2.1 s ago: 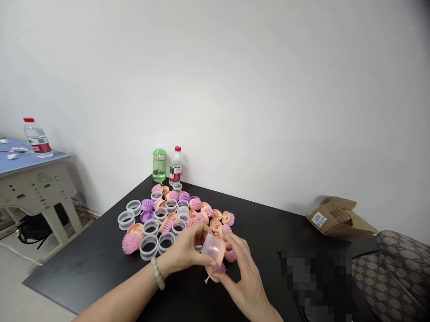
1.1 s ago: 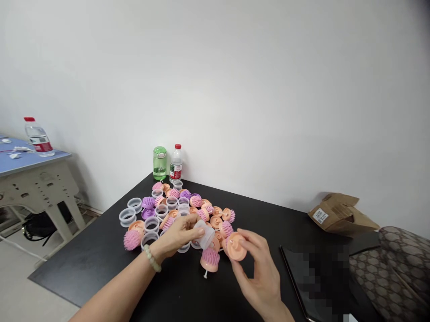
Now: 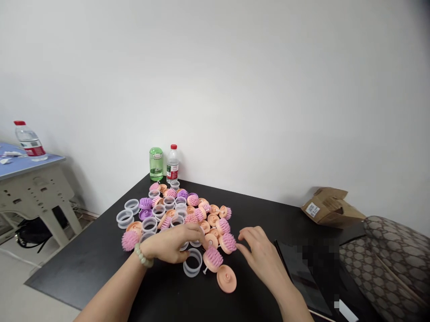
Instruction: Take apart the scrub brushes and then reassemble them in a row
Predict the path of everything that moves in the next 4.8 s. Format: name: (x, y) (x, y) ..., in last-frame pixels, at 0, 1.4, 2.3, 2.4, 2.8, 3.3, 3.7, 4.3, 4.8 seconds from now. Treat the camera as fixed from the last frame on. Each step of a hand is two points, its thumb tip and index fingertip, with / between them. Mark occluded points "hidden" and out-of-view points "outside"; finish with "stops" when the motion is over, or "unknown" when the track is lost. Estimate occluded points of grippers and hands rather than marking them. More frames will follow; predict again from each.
clear plastic brush body: (196, 241) (196, 241) (196, 241) (196, 241) (196, 241) (196, 236) (197, 225) (206, 238) (206, 237)
left hand: (187, 253)/(211, 252) (196, 221)/(190, 225) (199, 226)/(192, 229) (200, 228)/(192, 232) (200, 234)/(192, 231) (194, 245)/(198, 229) (197, 230)/(205, 218) (207, 246)/(208, 231) (206, 245)/(213, 227)
right hand: (240, 240)/(240, 245) (236, 239)/(237, 235) (240, 238)/(237, 237) (241, 237)/(237, 236) (234, 231)/(234, 233) (226, 248)/(230, 232) (231, 239)/(234, 230) (224, 244)/(232, 225) (231, 241)/(239, 225)

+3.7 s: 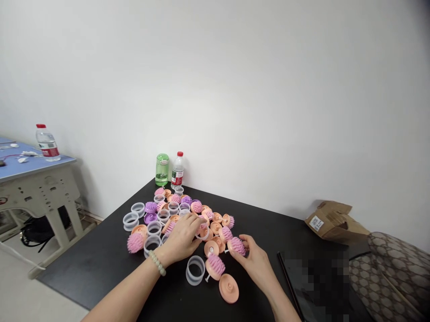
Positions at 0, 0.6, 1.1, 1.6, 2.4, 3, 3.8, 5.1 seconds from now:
clear plastic brush body: (202, 231) (211, 243) (211, 242) (213, 247) (210, 249) (212, 250) (212, 252) (215, 247)
pink bristle brush head: (236, 247) (232, 245) (238, 244) (228, 250) (225, 254) (226, 258) (227, 258) (230, 254)
left hand: (201, 236)/(209, 225) (211, 252)/(212, 237) (210, 250)/(217, 233) (218, 259)/(220, 238) (218, 254)/(218, 241) (219, 262)/(219, 244) (221, 278)/(223, 245) (212, 243)/(219, 229)
right hand: (234, 248)/(237, 238) (228, 251)/(235, 233) (235, 249)/(243, 233) (225, 258)/(230, 238) (229, 261)/(228, 247) (223, 266)/(226, 248) (224, 267)/(229, 243) (228, 261)/(233, 242)

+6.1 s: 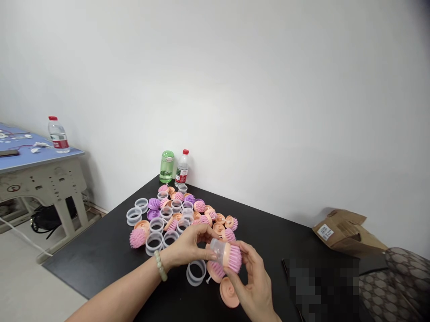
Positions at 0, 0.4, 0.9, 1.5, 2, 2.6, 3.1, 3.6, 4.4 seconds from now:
orange brush cap: (229, 292) (229, 292) (230, 290) (233, 259) (231, 257) (228, 262) (232, 263) (234, 261) hidden
clear plastic brush body: (217, 251) (214, 252) (213, 235) (226, 254) (225, 252) (220, 255) (224, 258) (226, 258) (242, 248)
pink bristle brush head: (232, 258) (229, 254) (204, 226) (213, 244) (212, 244) (208, 242) (211, 248) (214, 251) (244, 239)
left hand: (220, 260)/(220, 241) (222, 262)/(229, 241) (216, 243)/(208, 216) (227, 272)/(217, 238) (227, 271)/(217, 238) (224, 255)/(214, 246) (228, 279)/(220, 246) (228, 276)/(225, 252) (217, 250)/(221, 229)
right hand: (231, 264)/(238, 244) (226, 263)/(234, 239) (237, 311)/(231, 292) (227, 267)/(224, 245) (223, 264)/(227, 244) (231, 264)/(227, 250) (224, 272)/(228, 252) (223, 259)/(223, 262) (231, 246)/(235, 234)

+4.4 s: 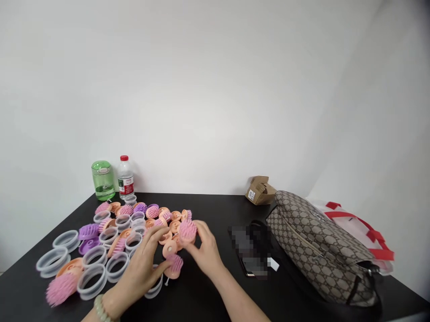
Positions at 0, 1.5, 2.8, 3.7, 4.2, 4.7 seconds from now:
clear plastic brush body: (154, 288) hidden (164, 259) stops
clear plastic brush body: (187, 240) (225, 194) (218, 196) stops
pink bristle brush head: (187, 231) (226, 191) (219, 193) stops
pink bristle brush head: (173, 266) (173, 266) (191, 240) (178, 259) (179, 260) (179, 264)
left hand: (170, 253)/(170, 230) (155, 247)/(165, 226) (161, 277)/(170, 249) (178, 272)/(171, 253) (175, 280)/(176, 245) (174, 268)/(174, 251)
right hand: (185, 241)/(186, 228) (223, 195)/(228, 194) (192, 239)/(193, 231) (178, 268)/(178, 248) (178, 269)/(177, 251) (181, 267)/(177, 258)

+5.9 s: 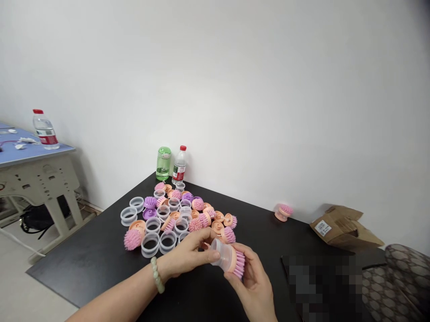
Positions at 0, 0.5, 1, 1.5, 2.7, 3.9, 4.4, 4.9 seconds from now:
clear plastic brush body: (222, 255) (222, 256) (214, 260) (203, 234) (222, 257) (220, 259) (222, 258) (218, 252)
pink bristle brush head: (236, 262) (237, 261) (228, 260) (201, 222) (207, 247) (206, 248) (209, 250) (205, 244)
orange brush cap: hidden hidden hidden (210, 248) (232, 264) (228, 267) (229, 262) (225, 256)
left hand: (222, 256)/(222, 248) (225, 268)/(221, 246) (215, 263)/(233, 245) (212, 235)/(203, 211) (225, 282)/(218, 242) (224, 278)/(217, 247) (228, 282)/(219, 244) (224, 275)/(215, 238)
right hand: (227, 269)/(234, 248) (229, 266)/(237, 246) (227, 266)/(235, 242) (212, 259)/(212, 235) (232, 275)/(233, 250) (227, 277)/(231, 252) (235, 267)/(226, 242) (227, 270)/(228, 241)

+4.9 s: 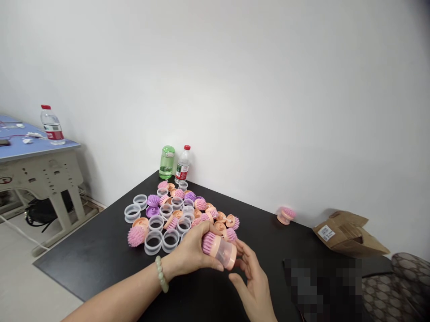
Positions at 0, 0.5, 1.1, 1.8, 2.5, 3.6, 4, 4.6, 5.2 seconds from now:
clear plastic brush body: (225, 252) (226, 253) (233, 261) (263, 230) (273, 210) (281, 212) stops
pink bristle brush head: (212, 244) (213, 245) (224, 257) (266, 224) (274, 205) (283, 208) stops
orange brush cap: (232, 257) (233, 258) (239, 265) (262, 228) (271, 213) (279, 216) stops
pink bristle brush head: (230, 235) (230, 235) (230, 235) (230, 235) (230, 235) (230, 235) (226, 244) (240, 237) (243, 238)
orange brush cap: hidden hidden hidden (229, 254) (229, 254) (229, 254) (229, 254) (222, 267) (218, 265)
clear plastic brush body: (192, 241) (192, 241) (192, 241) (192, 241) (192, 241) (192, 241) (192, 241) (192, 241) (213, 247)
left hand: (228, 276)/(219, 239) (227, 275)/(219, 239) (221, 271)/(224, 248) (212, 252)/(225, 234) (212, 255)/(229, 236) (206, 241)/(211, 240) (205, 242)/(209, 240) (221, 283)/(219, 262) (201, 249)/(202, 232)
right hand: (231, 271)/(232, 242) (229, 264)/(235, 242) (223, 269)/(222, 243) (260, 227)/(265, 226) (261, 209)/(267, 208) (233, 233)/(223, 235) (221, 246)/(219, 232) (236, 236)/(238, 228) (237, 236)/(242, 227)

